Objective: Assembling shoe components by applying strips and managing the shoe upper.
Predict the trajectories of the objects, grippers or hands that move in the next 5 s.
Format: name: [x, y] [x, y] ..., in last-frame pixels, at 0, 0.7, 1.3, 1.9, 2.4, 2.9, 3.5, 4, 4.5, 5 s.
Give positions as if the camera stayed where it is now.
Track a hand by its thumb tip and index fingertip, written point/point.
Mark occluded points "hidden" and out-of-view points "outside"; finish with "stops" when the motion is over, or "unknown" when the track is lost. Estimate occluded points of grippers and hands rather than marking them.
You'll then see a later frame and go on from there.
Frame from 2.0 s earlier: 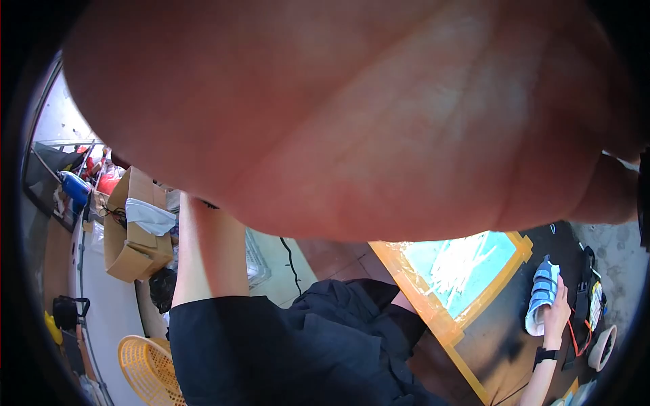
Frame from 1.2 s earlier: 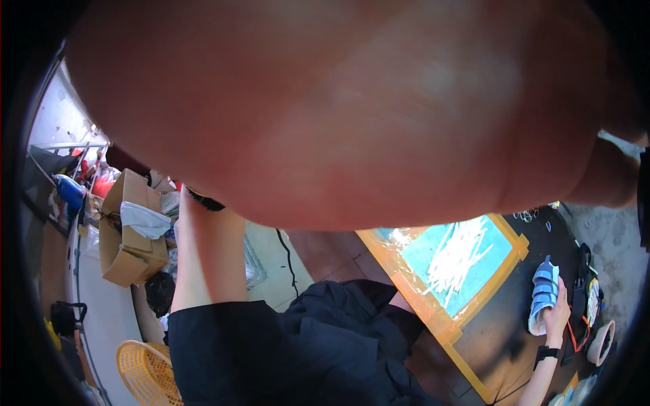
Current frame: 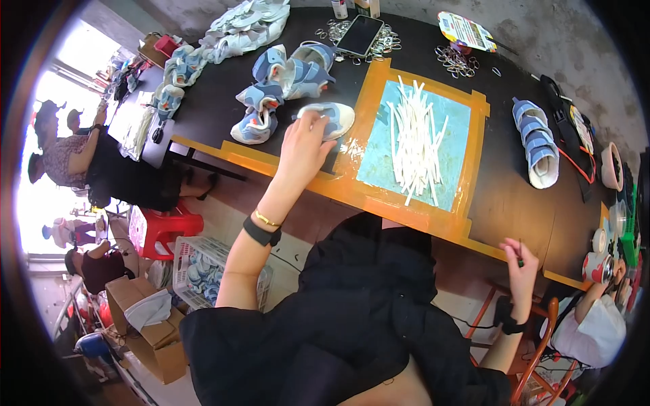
blue and white shoe upper: [327, 120] [382, 167] [377, 175] [413, 135] [365, 155] [359, 156] [359, 135] [376, 146] [380, 142] [384, 137]
green-handled lacing tool: [520, 258] [431, 175] [415, 185] [445, 176] [414, 198] [417, 189] [460, 104] hidden hidden hidden
left hand: [331, 141]/[327, 119] [377, 194]/[381, 148] [377, 196]/[375, 182] [353, 157]/[352, 137] [370, 157]/[376, 139] [369, 156]/[378, 148] [350, 132]/[361, 131] [363, 144]/[369, 138] [365, 141]/[372, 136] [370, 141]/[373, 135]
right hand: [509, 246]/[508, 241] [417, 176]/[406, 169] [392, 174]/[389, 172] [423, 158]/[430, 150] [392, 192]/[390, 176] [399, 183]/[400, 175] [439, 98]/[431, 97] [412, 108]/[417, 107] [414, 104]/[420, 105] [436, 94]/[441, 100]

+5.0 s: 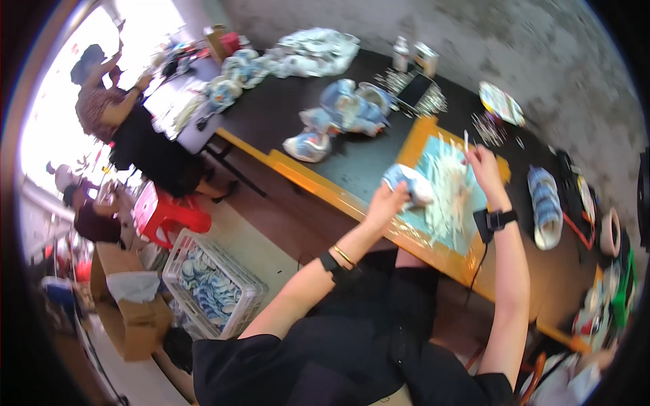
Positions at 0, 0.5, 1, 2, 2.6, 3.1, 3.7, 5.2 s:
blue and white shoe upper: [408, 185] [408, 188] [406, 196] [404, 195] [405, 195] [403, 196] [404, 196] [398, 194]
white lace strip: [466, 152] [441, 261] [418, 240] [404, 234] [403, 237] [403, 237] [404, 236] [408, 233]
green-handled lacing tool: hidden [461, 244] [436, 234] [423, 226] [423, 226] [428, 221] [428, 219] hidden
left hand: [403, 184]/[405, 180] [402, 186]/[405, 181] [401, 198]/[405, 188] [406, 202]/[408, 192] [408, 204]/[408, 191] [409, 207]/[407, 193] [409, 207]/[408, 195] [405, 206]/[407, 205]
right hand: [465, 152]/[469, 158] [447, 242]/[444, 240] [420, 226]/[417, 225] [406, 218]/[407, 222] [406, 220]/[406, 223] [420, 218]/[421, 213] [420, 215]/[421, 212] [409, 209]/[410, 209]

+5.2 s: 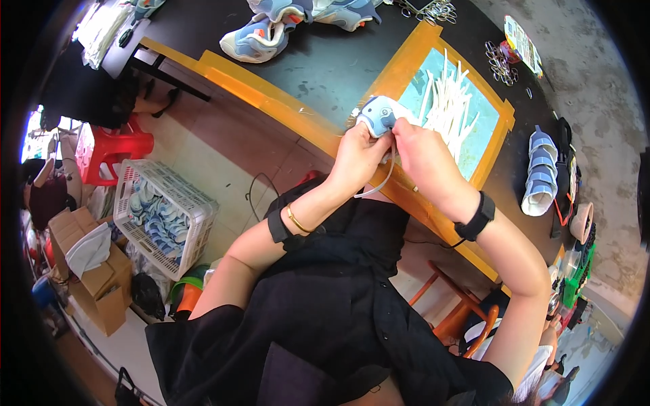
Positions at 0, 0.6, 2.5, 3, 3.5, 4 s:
blue and white shoe upper: [384, 116] [382, 115] [421, 163] [447, 152] [463, 170] [502, 158]
white lace strip: [390, 170] [385, 171] hidden [426, 181] [440, 190] [499, 207]
green-handled lacing tool: hidden hidden [458, 195] [475, 164] [492, 185] hidden
left hand: [391, 134]/[393, 132] [389, 130]/[394, 120] [414, 176]/[416, 161] [432, 165]/[436, 158] [446, 190]/[452, 179] [436, 208]/[436, 210]
right hand: [396, 140]/[398, 140] [398, 135]/[401, 133] [435, 185]/[448, 171] [461, 157]/[452, 146] [470, 183]/[470, 170] [516, 163]/[509, 149]

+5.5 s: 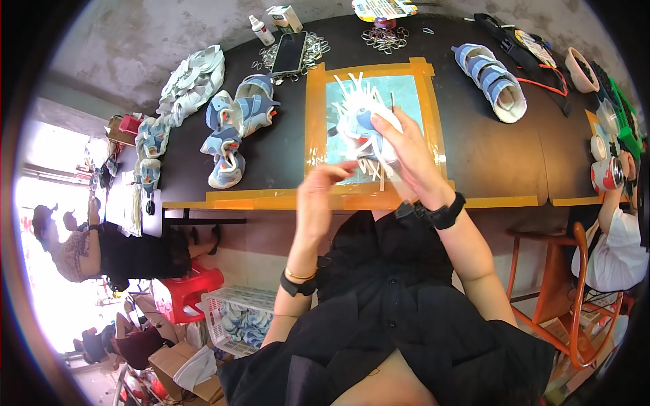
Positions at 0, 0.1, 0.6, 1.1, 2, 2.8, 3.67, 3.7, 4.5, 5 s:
blue and white shoe upper: [370, 128] [379, 117] [373, 115] [367, 117] [372, 115] [389, 113] [395, 134] [396, 133] [388, 126] [389, 128]
white lace strip: [390, 173] [388, 139] [372, 135] [362, 170] [367, 137] [387, 152] [397, 153] [399, 153] [385, 160] [386, 152]
green-handled lacing tool: [393, 108] [405, 94] [397, 95] [393, 101] [395, 98] [413, 93] [415, 106] [417, 105] [407, 104] [407, 103]
left hand: [324, 170]/[344, 176] [292, 158]/[318, 162] [367, 136]/[364, 134] [368, 141]/[368, 143] [370, 138]/[366, 133] [383, 164]/[384, 170] [390, 153]/[387, 156] [393, 153]/[389, 156] [382, 139]/[382, 144] [386, 152]/[387, 153]
right hand: [375, 117]/[365, 110] [384, 106]/[377, 102] [374, 108]/[370, 107] [365, 118]/[365, 106] [369, 112]/[369, 102] [388, 95]/[384, 92] [392, 120]/[385, 112] [394, 120]/[387, 112] [381, 119]/[381, 108] [382, 117]/[381, 109]

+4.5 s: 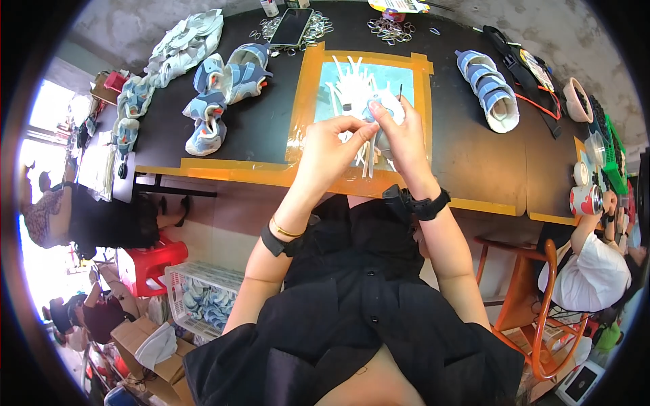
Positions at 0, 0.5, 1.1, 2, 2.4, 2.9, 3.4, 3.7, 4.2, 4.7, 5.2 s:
blue and white shoe upper: [378, 114] [379, 116] [385, 119] [387, 127] [375, 116] [373, 124] [374, 129] [376, 127] [323, 146] [311, 156] [312, 154]
white lace strip: [370, 147] [372, 139] [376, 143] [382, 153] [363, 139] [374, 149] [373, 154] [375, 154] [319, 149] [315, 159] [310, 160]
green-handled lacing tool: [400, 95] [401, 94] [406, 96] [414, 105] [403, 100] [397, 106] [392, 105] [383, 117] [369, 135] [356, 153] [347, 160]
left hand: [370, 125]/[369, 131] [372, 139]/[372, 140] [376, 150]/[376, 154] [379, 159]/[380, 161] [352, 121]/[349, 117] [370, 143]/[365, 140] [366, 146]/[361, 153] [364, 147]/[360, 155] [292, 166]/[293, 145] [310, 167]/[315, 164] [313, 165]/[312, 165]
right hand: [372, 105]/[373, 96] [373, 104]/[373, 96] [383, 100]/[377, 95] [391, 111]/[384, 105] [385, 102]/[374, 98] [379, 112]/[369, 107] [370, 116]/[358, 112] [372, 114]/[359, 110] [331, 115]/[310, 120] [331, 150]/[333, 152] [320, 165]/[323, 173]

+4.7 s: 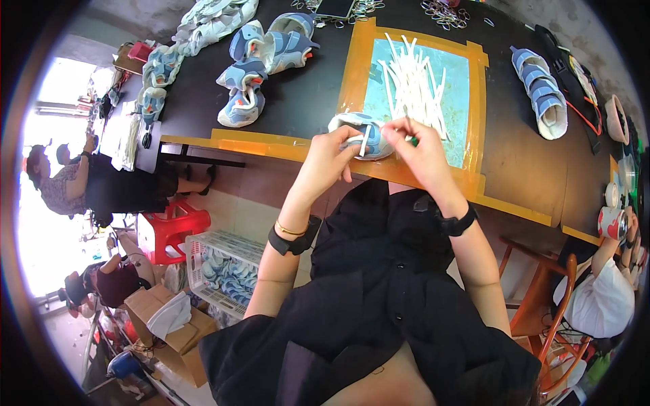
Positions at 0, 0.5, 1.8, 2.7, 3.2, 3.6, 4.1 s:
green-handled lacing tool: [410, 139] [398, 145] [401, 145] [399, 165] [393, 162] [399, 156] [379, 151]
right hand: [385, 133]/[385, 135] [369, 147]/[371, 156] [382, 138]/[384, 136] [386, 160]/[387, 154] [385, 157]/[385, 152] [385, 153]/[387, 148] [383, 154]/[385, 157]

